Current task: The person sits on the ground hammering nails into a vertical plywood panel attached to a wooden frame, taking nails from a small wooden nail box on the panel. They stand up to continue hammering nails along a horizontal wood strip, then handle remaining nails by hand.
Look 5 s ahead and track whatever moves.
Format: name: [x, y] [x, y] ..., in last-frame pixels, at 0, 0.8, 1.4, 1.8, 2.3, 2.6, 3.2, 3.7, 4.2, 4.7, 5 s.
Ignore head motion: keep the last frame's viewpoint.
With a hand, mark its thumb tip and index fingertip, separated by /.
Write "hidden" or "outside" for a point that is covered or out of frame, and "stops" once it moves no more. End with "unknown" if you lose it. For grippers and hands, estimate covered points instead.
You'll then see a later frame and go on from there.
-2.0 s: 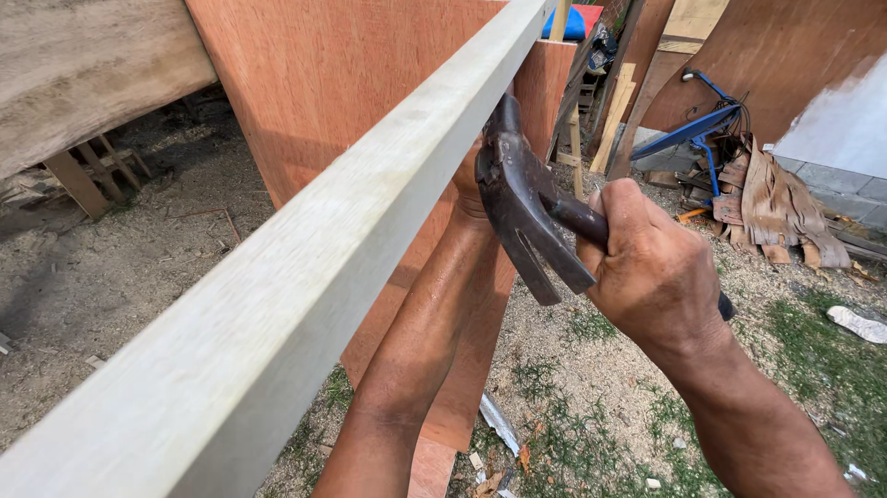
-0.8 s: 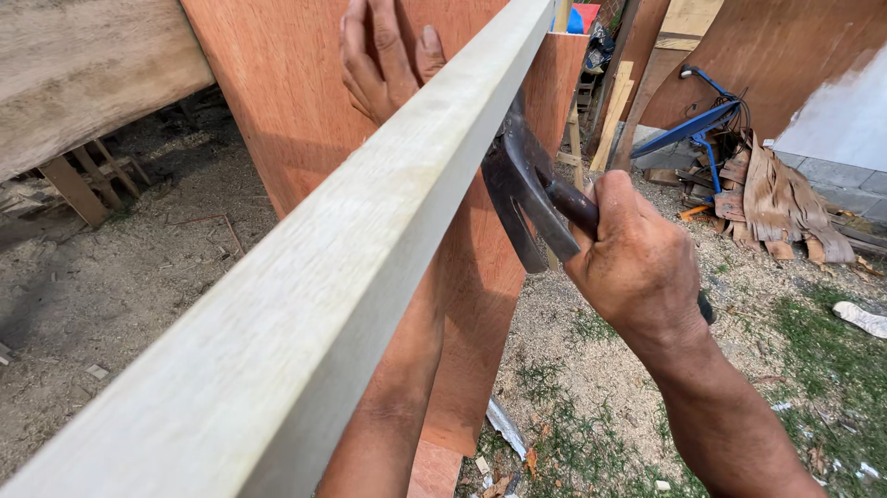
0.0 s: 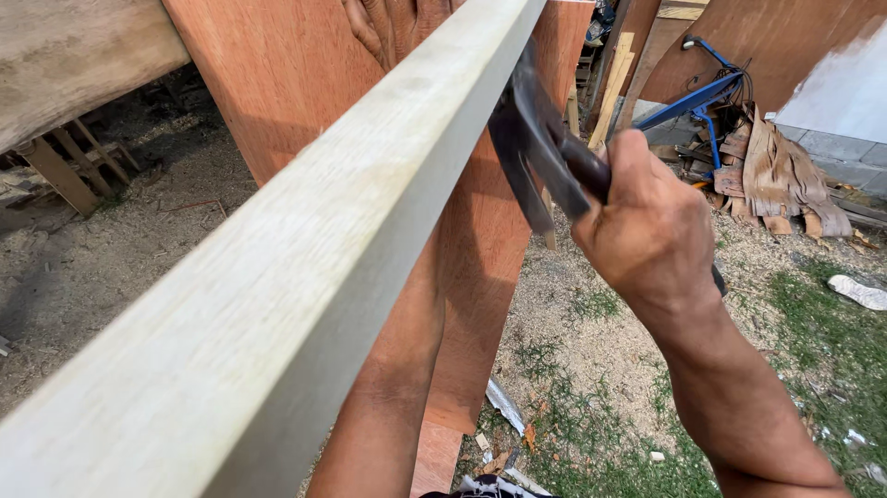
claw hammer with black grip: [589, 169] [593, 172] [583, 177] [584, 216] [581, 144] [580, 129] [533, 126] [520, 112] [422, 149] [404, 134] [428, 139]
small bunch of nails: hidden hidden hidden hidden hidden hidden hidden [472, 137] [373, 141] [305, 143] [326, 156]
left hand: [425, 152]/[391, 130] [444, 141]/[417, 119] [443, 64]/[419, 42] [444, 51]/[423, 28] [450, 23]/outside unknown
right hand: [594, 185]/[613, 180] [596, 164]/[617, 166] [606, 160]/[619, 165] [602, 164]/[615, 164] [598, 160]/[622, 146] [594, 150]/[614, 135] [504, 140]/[516, 147] [481, 144]/[484, 157] [373, 153]/[379, 179] [386, 136]/[389, 160] [411, 148]/[413, 171]

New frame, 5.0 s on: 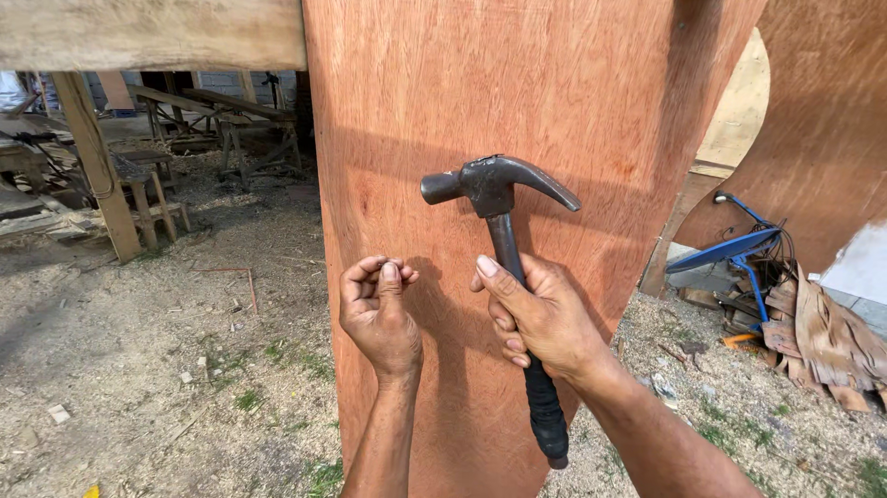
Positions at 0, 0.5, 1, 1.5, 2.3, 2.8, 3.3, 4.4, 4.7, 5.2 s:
claw hammer with black grip: [509, 263] [482, 228] [483, 160] [441, 169] [664, 418] [819, 467] [782, 483] outside outside outside
small bunch of nails: [389, 261] [336, 179] hidden hidden [487, 380] [582, 419] [642, 433] hidden hidden hidden
left hand: [385, 265]/[380, 260] [342, 183]/[334, 177] [330, 25]/[330, 19] [329, 80]/[321, 74] [495, 387]/[487, 381] [593, 425]/[582, 416] [649, 443]/[634, 431] outside outside outside
right hand: [490, 268]/[484, 293] [496, 219]/[471, 255] [481, 166]/[489, 200] [440, 171]/[441, 197] [679, 418]/[664, 442] [841, 461]/[815, 497] outside outside outside outside

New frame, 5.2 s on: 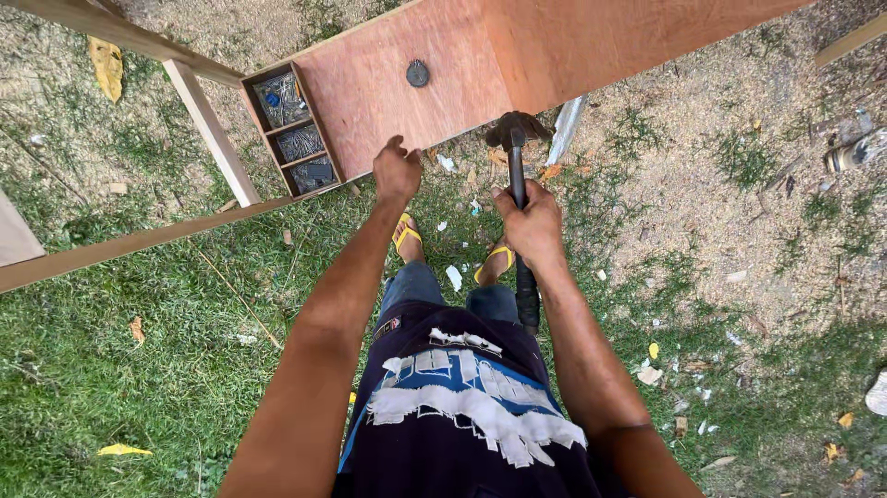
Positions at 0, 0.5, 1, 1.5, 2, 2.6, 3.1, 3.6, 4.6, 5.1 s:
claw hammer with black grip: [518, 191] [498, 189] [710, 223] outside outside outside outside outside outside [317, 32]
left hand: [421, 144]/[403, 126] [492, 161]/[499, 175] [650, 169]/[643, 187] [833, 102]/[812, 116] outside outside outside outside outside outside/[339, 9]
right hand: [495, 191]/[506, 203] [484, 198]/[489, 184] [631, 214]/[631, 204] [864, 172]/[876, 170] outside outside outside outside outside [338, 46]/[323, 52]

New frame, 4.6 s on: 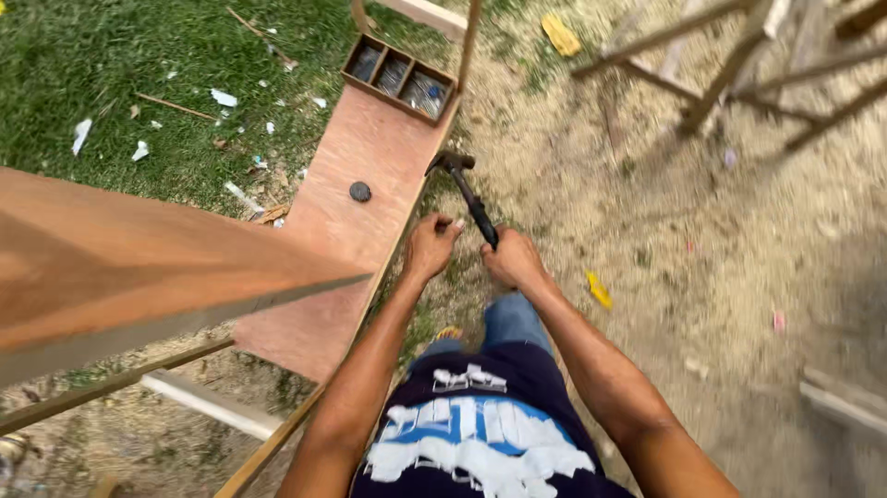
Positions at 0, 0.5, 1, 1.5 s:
claw hammer with black grip: [475, 208] [389, 123] [390, 127] [434, 132]
left hand: [461, 223]/[449, 221] [419, 165]/[409, 166] [409, 169]/[398, 171] [526, 196]/[521, 192]
right hand: [485, 247]/[493, 241] [402, 152]/[411, 143] [399, 164]/[405, 145] [532, 208]/[526, 202]

